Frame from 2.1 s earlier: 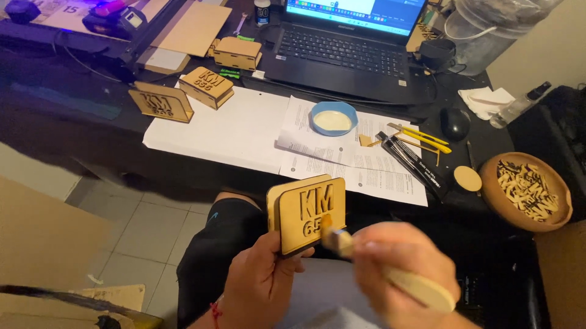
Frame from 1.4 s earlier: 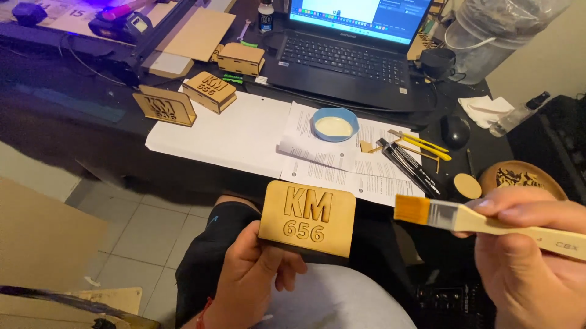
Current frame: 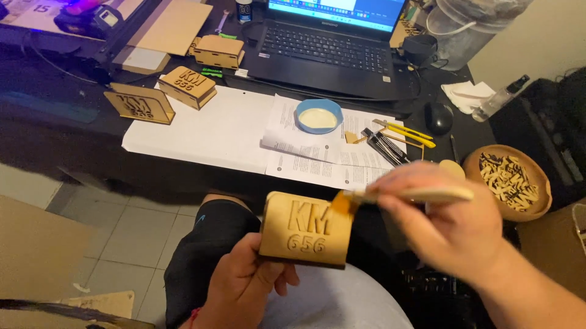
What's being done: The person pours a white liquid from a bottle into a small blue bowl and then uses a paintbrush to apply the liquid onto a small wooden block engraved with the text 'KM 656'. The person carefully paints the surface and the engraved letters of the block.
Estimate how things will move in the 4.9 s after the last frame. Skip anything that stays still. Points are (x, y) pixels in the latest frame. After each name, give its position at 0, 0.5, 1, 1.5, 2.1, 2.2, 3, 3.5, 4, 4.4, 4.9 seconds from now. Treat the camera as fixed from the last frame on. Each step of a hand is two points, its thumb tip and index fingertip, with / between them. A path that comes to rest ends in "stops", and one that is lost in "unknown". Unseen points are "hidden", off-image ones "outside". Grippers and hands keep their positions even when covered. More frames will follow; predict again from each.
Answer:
wooden holder engraved KM 656: (307, 229) (312, 234) (313, 238) (314, 242) (321, 252) (318, 250) (320, 243) (312, 231) stops
flat paintbrush with wooden handle: (403, 196) (425, 258) (380, 186) (428, 197) (412, 291) (420, 291) (409, 318) (452, 300) (457, 241) (429, 221) (401, 215)
left hand: (279, 255)/(283, 254) (282, 259)/(288, 255) (282, 260)/(291, 257) (281, 260)/(289, 256) (288, 267)/(297, 265) (284, 265)/(294, 260) (285, 260)/(293, 262) (279, 253)/(287, 254) stops
right hand: (386, 204)/(383, 200) (403, 264)/(391, 262) (371, 186)/(367, 182) (407, 206)/(398, 205) (423, 323)/(418, 309) (420, 320)/(409, 304) outside/(393, 319) outside/(440, 310) (422, 242)/(419, 240) (408, 223)/(404, 214) (393, 215)/(384, 209)

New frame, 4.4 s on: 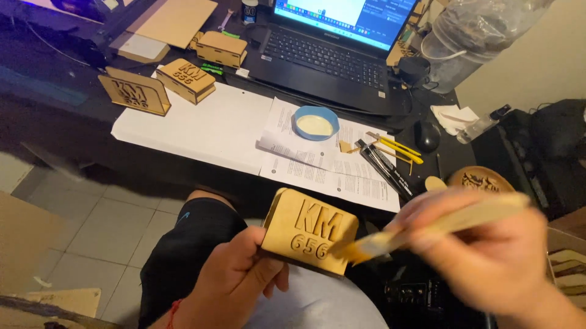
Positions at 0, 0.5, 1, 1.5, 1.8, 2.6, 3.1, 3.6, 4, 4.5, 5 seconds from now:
wooden holder engraved KM 656: (309, 232) (312, 232) (310, 229) (313, 233) (320, 238) (320, 244) (318, 242) (312, 240) (312, 239) (308, 237) (305, 239)
flat paintbrush with wooden handle: (430, 228) (403, 222) (398, 226) (411, 197) (385, 204) (388, 183) (350, 217) (462, 195) (414, 216) (406, 180) (372, 174)
left hand: (278, 254)/(284, 253) (277, 254)/(284, 252) (276, 252)/(284, 249) (279, 255)/(287, 257) (287, 259)/(291, 262) (286, 262)/(288, 268) (288, 264)/(288, 268) (278, 257)/(283, 258) (280, 256)/(287, 257) (277, 258)/(285, 255) (273, 257)/(281, 253)
right hand: (411, 230)/(406, 221) (396, 222)/(386, 215) (391, 226)/(385, 220) (401, 194)/(403, 187) (380, 199)/(375, 196) (371, 185)/(367, 177) (343, 210)/(336, 206) (479, 201)/(472, 188) (408, 235)/(397, 222) (410, 188)/(395, 173) (379, 173)/(360, 173)

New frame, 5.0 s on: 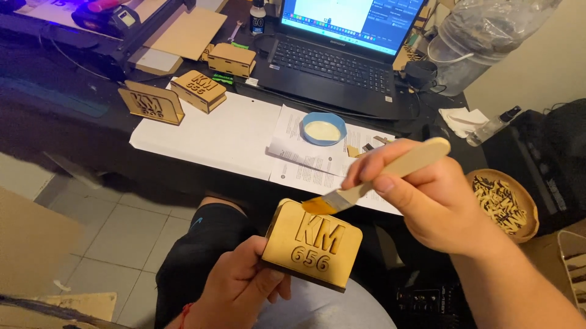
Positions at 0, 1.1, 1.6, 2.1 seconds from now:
wooden holder engraved KM 656: (312, 244) (312, 247) (300, 218) (299, 170)
flat paintbrush with wooden handle: (375, 180) (372, 202) (493, 293) (494, 272)
left hand: (282, 262)/(290, 258) (283, 266)/(286, 267) (271, 250)/(282, 255) (271, 201)/(286, 185)
right hand: (381, 179)/(364, 179) (364, 208)/(346, 205) (530, 285)/(517, 272) (504, 264)/(495, 258)

